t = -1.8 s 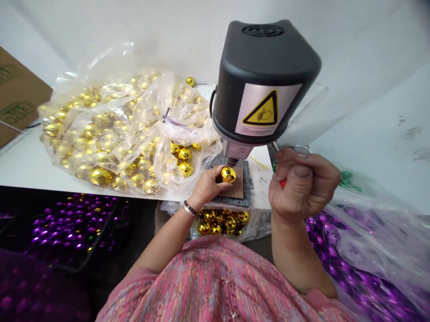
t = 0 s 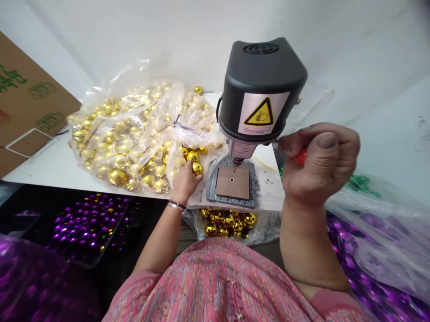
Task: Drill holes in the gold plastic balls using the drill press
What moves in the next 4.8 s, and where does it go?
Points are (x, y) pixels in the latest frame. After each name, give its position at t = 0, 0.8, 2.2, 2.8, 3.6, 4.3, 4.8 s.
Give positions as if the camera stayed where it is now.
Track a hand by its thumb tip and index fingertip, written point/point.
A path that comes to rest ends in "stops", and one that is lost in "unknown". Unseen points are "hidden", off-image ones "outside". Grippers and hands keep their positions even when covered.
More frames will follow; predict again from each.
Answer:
drill press lever with red knob: (302, 157) (309, 142) hidden (284, 179) (308, 139) (305, 150) (310, 139)
gold plastic ball: (196, 168) (228, 173) (236, 174) (235, 175) (227, 186) hidden hidden
gold plastic ball: (193, 157) (193, 157) (193, 157) (193, 157) (193, 157) (197, 155) (215, 168)
left hand: (200, 173)/(194, 164) (232, 177)/(228, 168) (237, 184)/(235, 169) (236, 185)/(235, 169) (229, 199)/(231, 178) (200, 156)/(197, 157) (214, 171)/(216, 163)
right hand: (323, 136)/(296, 134) (334, 109)/(305, 114) unknown

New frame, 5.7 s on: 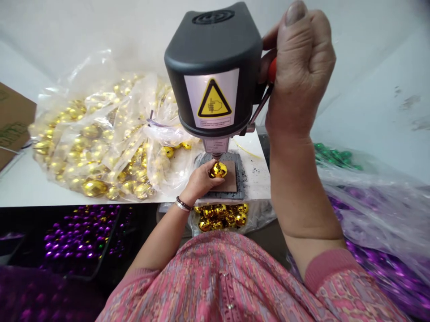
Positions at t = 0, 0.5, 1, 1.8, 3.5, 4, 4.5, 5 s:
drill press lever with red knob: (273, 71) (263, 163) (257, 174) (270, 145) (270, 144) (273, 76) (273, 69) (274, 69)
gold plastic ball: (168, 152) (168, 152) (168, 152) (168, 152) (179, 159) (206, 175) (211, 171) (219, 169)
left hand: (222, 179)/(220, 161) (222, 179)/(221, 162) (222, 180)/(220, 163) (222, 182)/(220, 163) (184, 166)/(176, 145) (207, 181)/(206, 165) (214, 178)/(209, 166) (221, 177)/(222, 163)
right hand: outside/(274, 46) (270, 138)/(261, 116) (263, 159)/(258, 148) (283, 117)/(267, 111) (288, 113)/(267, 120) (285, 12)/(271, 45) (298, 10)/(269, 49) (297, 6)/(270, 51)

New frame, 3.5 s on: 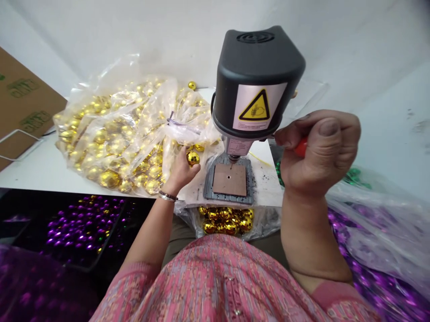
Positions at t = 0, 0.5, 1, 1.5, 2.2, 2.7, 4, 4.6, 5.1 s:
drill press lever with red knob: (302, 148) (305, 89) (308, 83) (307, 83) (291, 162) (279, 174) (301, 143) (301, 143) (304, 134)
gold plastic ball: (193, 158) (218, 176) (223, 173) (231, 172) (231, 173) (231, 173) (224, 201) hidden hidden
left hand: (197, 165)/(191, 145) (219, 182)/(218, 166) (225, 180)/(221, 168) (232, 179)/(233, 166) (233, 182)/(234, 171) (234, 182)/(234, 171) (220, 201)/(225, 181) (194, 147)/(190, 141) (199, 164)/(203, 154)
right hand: (325, 121)/(300, 126) (324, 37)/(308, 63) (343, 39)/(304, 66) (336, 33)/(305, 68) (295, 139)/(290, 124) (286, 160)/(283, 149) (334, 116)/(301, 114) (327, 126)/(296, 124) (336, 108)/(296, 113)

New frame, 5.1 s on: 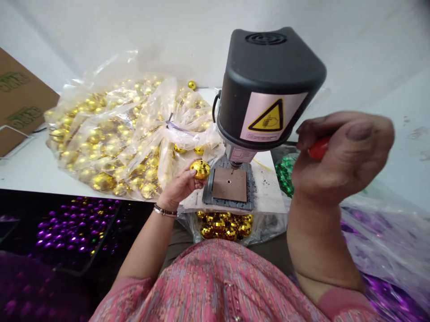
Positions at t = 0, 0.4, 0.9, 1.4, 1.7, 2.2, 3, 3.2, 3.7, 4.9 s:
drill press lever with red knob: (319, 148) (318, 92) (320, 92) (321, 92) (322, 92) (312, 166) (285, 189) (284, 191) (308, 171) (311, 167)
gold plastic ball: (200, 169) (213, 178) (221, 180) (228, 178) (232, 177) (232, 178) (232, 178) (232, 179) (231, 179) (266, 250)
left hand: (199, 170)/(203, 157) (213, 183)/(214, 166) (224, 187)/(220, 172) (230, 186)/(228, 172) (235, 187)/(236, 172) (235, 187)/(235, 175) (234, 187)/(235, 174) (234, 188)/(235, 175) (233, 189)/(235, 173) (191, 160)/(188, 154)
right hand: (360, 123)/(311, 124) (352, 37)/(318, 70) (361, 40)/(320, 76) (363, 42)/(314, 78) (371, 46)/(311, 78) (318, 141)/(312, 125) (286, 175)/(285, 172) (287, 177)/(284, 176) (326, 155)/(311, 145) (339, 152)/(309, 146)

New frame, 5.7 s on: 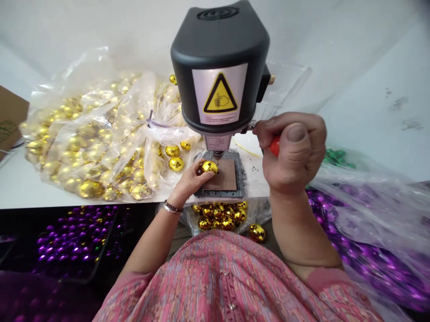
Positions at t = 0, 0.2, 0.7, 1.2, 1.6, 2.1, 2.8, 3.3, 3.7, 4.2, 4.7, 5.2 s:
drill press lever with red knob: (275, 147) (276, 146) (277, 146) (277, 148) (273, 153) (263, 166) (251, 174) (278, 120) (278, 125) (276, 132) (277, 129) (280, 70)
gold plastic ball: (209, 168) (210, 168) (209, 166) (216, 168) (219, 168) (220, 168) (220, 168) (218, 172) (211, 206) hidden hidden hidden
gold plastic ball: (176, 165) (176, 165) (176, 165) (176, 165) (176, 165) (176, 165) (176, 165) (176, 165) (176, 165) (174, 165) (190, 173) (206, 176)
left hand: (213, 171)/(209, 160) (212, 174)/(208, 159) (214, 170)/(203, 162) (220, 176)/(215, 160) (222, 176)/(220, 158) (223, 178)/(220, 161) (222, 179)/(220, 162) (219, 183)/(217, 165) (210, 213)/(215, 189) (180, 167)/(180, 155) (195, 170)/(202, 161) (208, 171)/(203, 163)
right hand: (290, 127)/(263, 128) (293, 128)/(263, 132) (293, 129)/(262, 132) (289, 133)/(261, 134) (285, 138)/(259, 138) (269, 153)/(256, 148) (254, 166)/(247, 164) (304, 78)/(271, 86) (307, 86)/(270, 96) (301, 106)/(267, 106) (303, 99)/(268, 109) (298, 5)/(272, 49)

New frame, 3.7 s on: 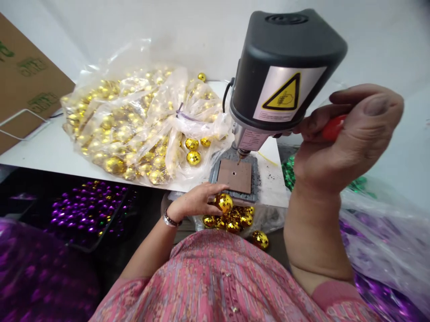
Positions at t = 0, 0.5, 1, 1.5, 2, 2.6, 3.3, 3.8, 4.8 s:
drill press lever with red knob: (334, 129) (332, 136) (334, 132) (339, 77) (346, 73) (349, 73) (343, 80) (303, 171) (284, 178)
gold plastic ball: (193, 158) (197, 156) (219, 164) (225, 171) (228, 163) (235, 167) stops
left hand: (222, 209)/(230, 187) (197, 160)/(199, 148) (217, 164)/(222, 158) (228, 168)/(222, 160) (235, 167)/(230, 157) (235, 175)/(237, 161) (239, 174)/(236, 162) stops
right hand: (382, 94)/(332, 100) (371, 112)/(327, 109) (378, 105)/(326, 112) (381, 14)/(337, 55) unknown

